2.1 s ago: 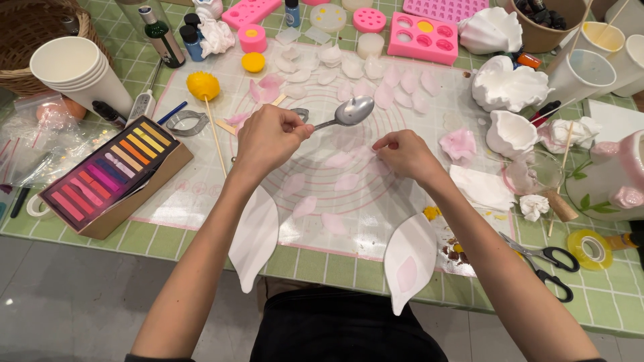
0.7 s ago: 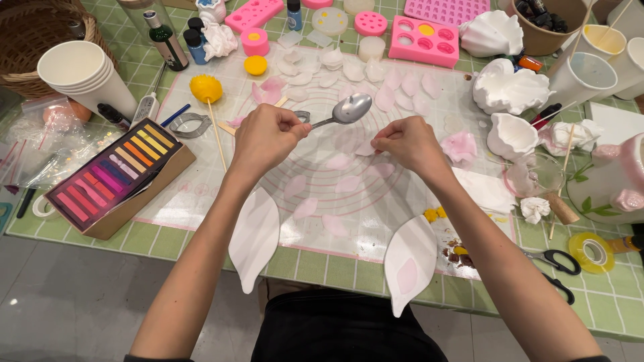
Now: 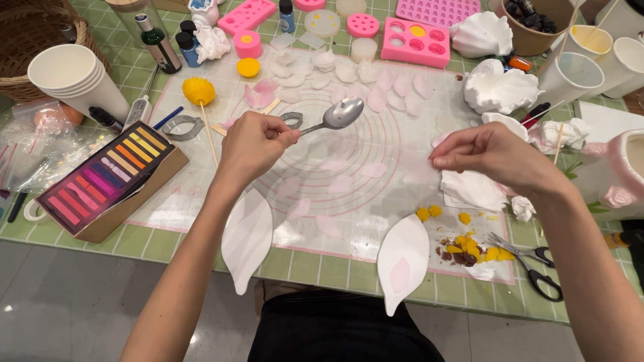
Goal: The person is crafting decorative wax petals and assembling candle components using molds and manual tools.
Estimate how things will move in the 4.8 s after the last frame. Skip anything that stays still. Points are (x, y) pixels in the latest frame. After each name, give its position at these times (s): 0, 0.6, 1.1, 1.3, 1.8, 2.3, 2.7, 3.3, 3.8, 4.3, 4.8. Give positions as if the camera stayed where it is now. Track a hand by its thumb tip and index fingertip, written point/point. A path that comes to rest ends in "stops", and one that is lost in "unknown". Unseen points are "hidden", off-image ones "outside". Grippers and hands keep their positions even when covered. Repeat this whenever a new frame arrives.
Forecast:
metal spoon: (332, 120) (333, 129) (332, 125) (336, 121) (404, 116) (422, 119) (402, 115) (381, 101) (368, 97) (368, 100) (355, 94)
pink wax flower: (442, 142) (442, 142) (442, 142) (442, 142) (442, 142) (442, 142) (442, 142) (448, 122) (454, 128) (443, 178) (442, 177)
pale pink wax petal: (419, 161) (366, 224) stops
left hand: (295, 136)/(291, 139) (297, 145)/(292, 148) (297, 142)/(292, 146) (300, 141)/(292, 144) (366, 136)/(356, 132) (384, 141)/(373, 138) (365, 138)/(353, 135) (344, 128)/(333, 126) (331, 124)/(322, 123) (331, 126)/(321, 125) (318, 122)/(309, 123)
right hand: (441, 160)/(433, 160) (375, 219)/(371, 218) (384, 204)/(386, 202) (456, 161)/(467, 152) (556, 175)/(584, 166) (440, 191)/(443, 180) (456, 169)/(456, 165) (449, 125)/(446, 117) (453, 128)/(449, 110) (438, 182)/(430, 168) (412, 169)/(408, 155)

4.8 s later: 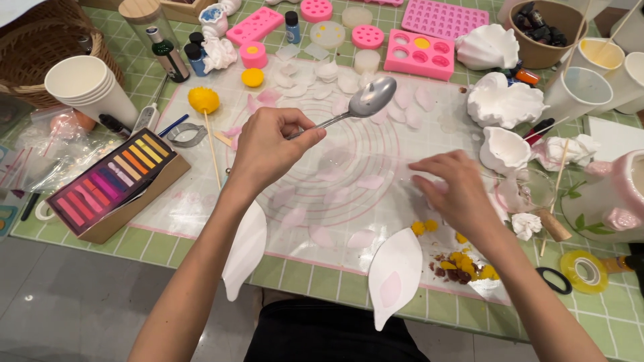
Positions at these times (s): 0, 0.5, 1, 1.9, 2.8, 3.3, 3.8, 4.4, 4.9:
metal spoon: (357, 108) (340, 107) (330, 108) (331, 108) (334, 110) (341, 115) (345, 117) (341, 119) (339, 116)
pale pink wax petal: (335, 174) (332, 175) (330, 176) (332, 177) (367, 201) (379, 217) hidden hidden hidden
left hand: (319, 135)/(311, 135) (304, 136)/(296, 137) (295, 136)/(287, 138) (296, 136)/(288, 139) (298, 137)/(290, 139) (305, 141)/(297, 142) (310, 145)/(303, 146) (307, 145)/(300, 146) (305, 144)/(297, 146)
right hand: (415, 183)/(412, 168) (340, 169)/(327, 169) (338, 172)/(324, 172) (331, 177)/(325, 173) (362, 194)/(354, 186) (374, 223)/(369, 217) (352, 193)/(347, 184) (365, 194)/(349, 188) (367, 191)/(351, 180)

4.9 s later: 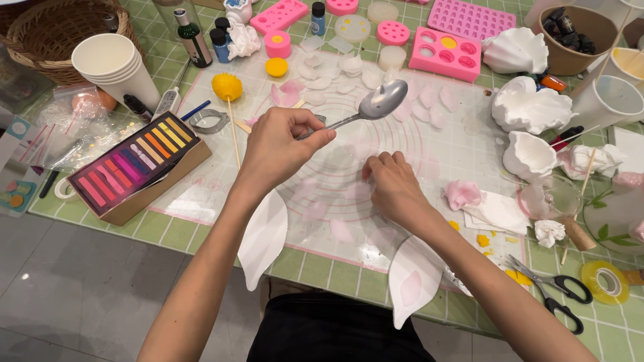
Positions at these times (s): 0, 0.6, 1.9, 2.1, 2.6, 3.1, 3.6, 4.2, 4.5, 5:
pale pink wax petal: (360, 191) (360, 191) (359, 213) stops
right hand: (384, 188)/(369, 176) (365, 190)/(366, 185) (367, 209)/(368, 206) (378, 201)/(378, 194) (404, 180)/(388, 169) (406, 181)/(391, 170) (416, 184)/(389, 169) (397, 178)/(390, 174) (393, 177)/(392, 175) (387, 174)/(393, 168)

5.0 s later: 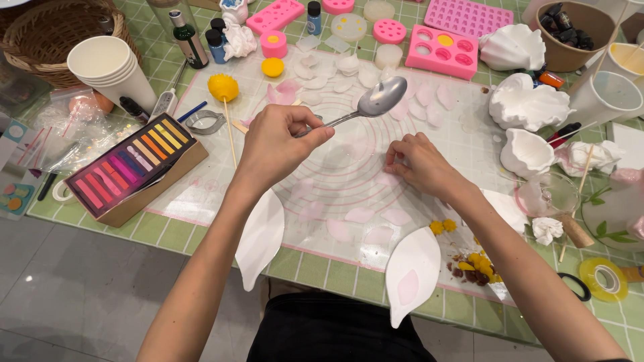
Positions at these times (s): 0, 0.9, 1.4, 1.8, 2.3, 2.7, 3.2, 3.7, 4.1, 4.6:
metal spoon: (366, 108) (366, 109) (375, 114) (386, 121) (371, 116) (331, 122) (308, 128) (299, 142) (298, 144) (297, 148)
small glass cup with wooden handle: (545, 196) (545, 196) (545, 196) (541, 197) (539, 173) (401, 145) (359, 144) (354, 145) stops
left hand: (328, 134)/(319, 135) (328, 134)/(319, 136) (334, 139)/(326, 140) (345, 146)/(336, 145) (331, 143)/(322, 144) (298, 153)/(288, 153) (279, 159)/(271, 163) (273, 172)/(260, 171) (273, 175)/(261, 174) (270, 178)/(260, 177)
right hand: (386, 172)/(392, 166) (388, 172)/(395, 166) (568, 213)/(577, 220) (563, 227)/(568, 248) (584, 206)/(557, 209) (433, 171)/(418, 166) (389, 162)/(386, 155) (380, 163)/(382, 152) stops

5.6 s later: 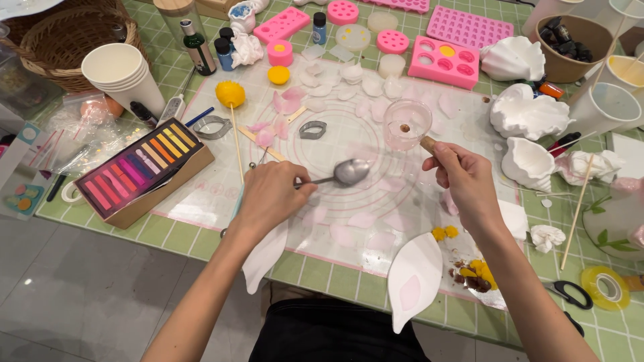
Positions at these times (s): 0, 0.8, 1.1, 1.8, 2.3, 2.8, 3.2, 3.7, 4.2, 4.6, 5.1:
metal spoon: (340, 176) (322, 179) (326, 167) (347, 165) (345, 166) (341, 147) (341, 147) (342, 149) (377, 164) (367, 156) (369, 159)
small glass cup with wooden handle: (408, 124) (405, 128) (399, 129) (409, 129) (417, 130) (421, 127) (408, 136) (406, 135) (424, 124) (455, 120) (483, 136)
left hand: (313, 190)/(306, 184) (293, 192)/(286, 188) (301, 181)/(294, 177) (320, 177)/(312, 174) (321, 175)/(311, 171) (315, 161)/(309, 158) (315, 162)/(308, 158) (314, 164)/(307, 160) (350, 173)/(342, 170) (341, 166)/(334, 163) (343, 169)/(336, 165)
right hand: (441, 147)/(424, 147) (438, 151)/(423, 151) (434, 152)/(418, 154) (441, 153)/(430, 150) (449, 155)/(435, 151) (450, 152)/(442, 146) (431, 157)/(431, 145) (426, 154)/(428, 142) (450, 144)/(444, 140) (484, 145)/(471, 140) (517, 165)/(501, 160)

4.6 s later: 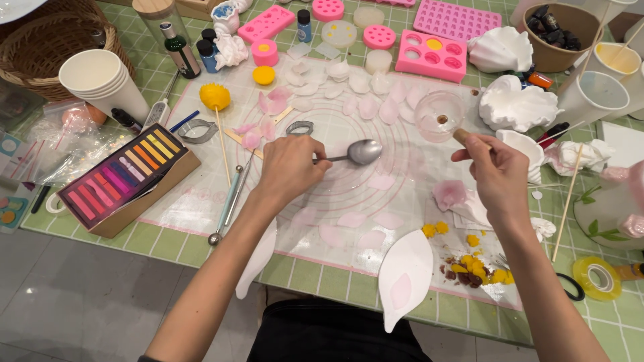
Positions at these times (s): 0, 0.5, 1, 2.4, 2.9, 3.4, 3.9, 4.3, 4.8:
metal spoon: (353, 155) (356, 158) (370, 158) (350, 150) (342, 142) (351, 136) (359, 118) (392, 132) (449, 178)
small glass cup with wooden handle: (440, 116) (467, 131) (487, 146) (489, 149) (479, 143) (478, 145) (484, 152) (496, 164) (498, 199)
left hand: (327, 166)/(321, 163) (330, 168)/(323, 165) (339, 165)/(335, 162) (325, 159)/(316, 156) (315, 155)/(309, 150) (323, 149)/(319, 148) (327, 137)/(319, 133) (360, 148)/(349, 148) (409, 186)/(402, 181)
right hand: (468, 140)/(456, 134) (501, 159)/(486, 153) (526, 178)/(509, 173) (529, 181)/(512, 175) (517, 175)/(502, 169) (514, 176)/(500, 169) (525, 178)/(507, 177) (538, 187)/(515, 193) (536, 228)/(520, 223)

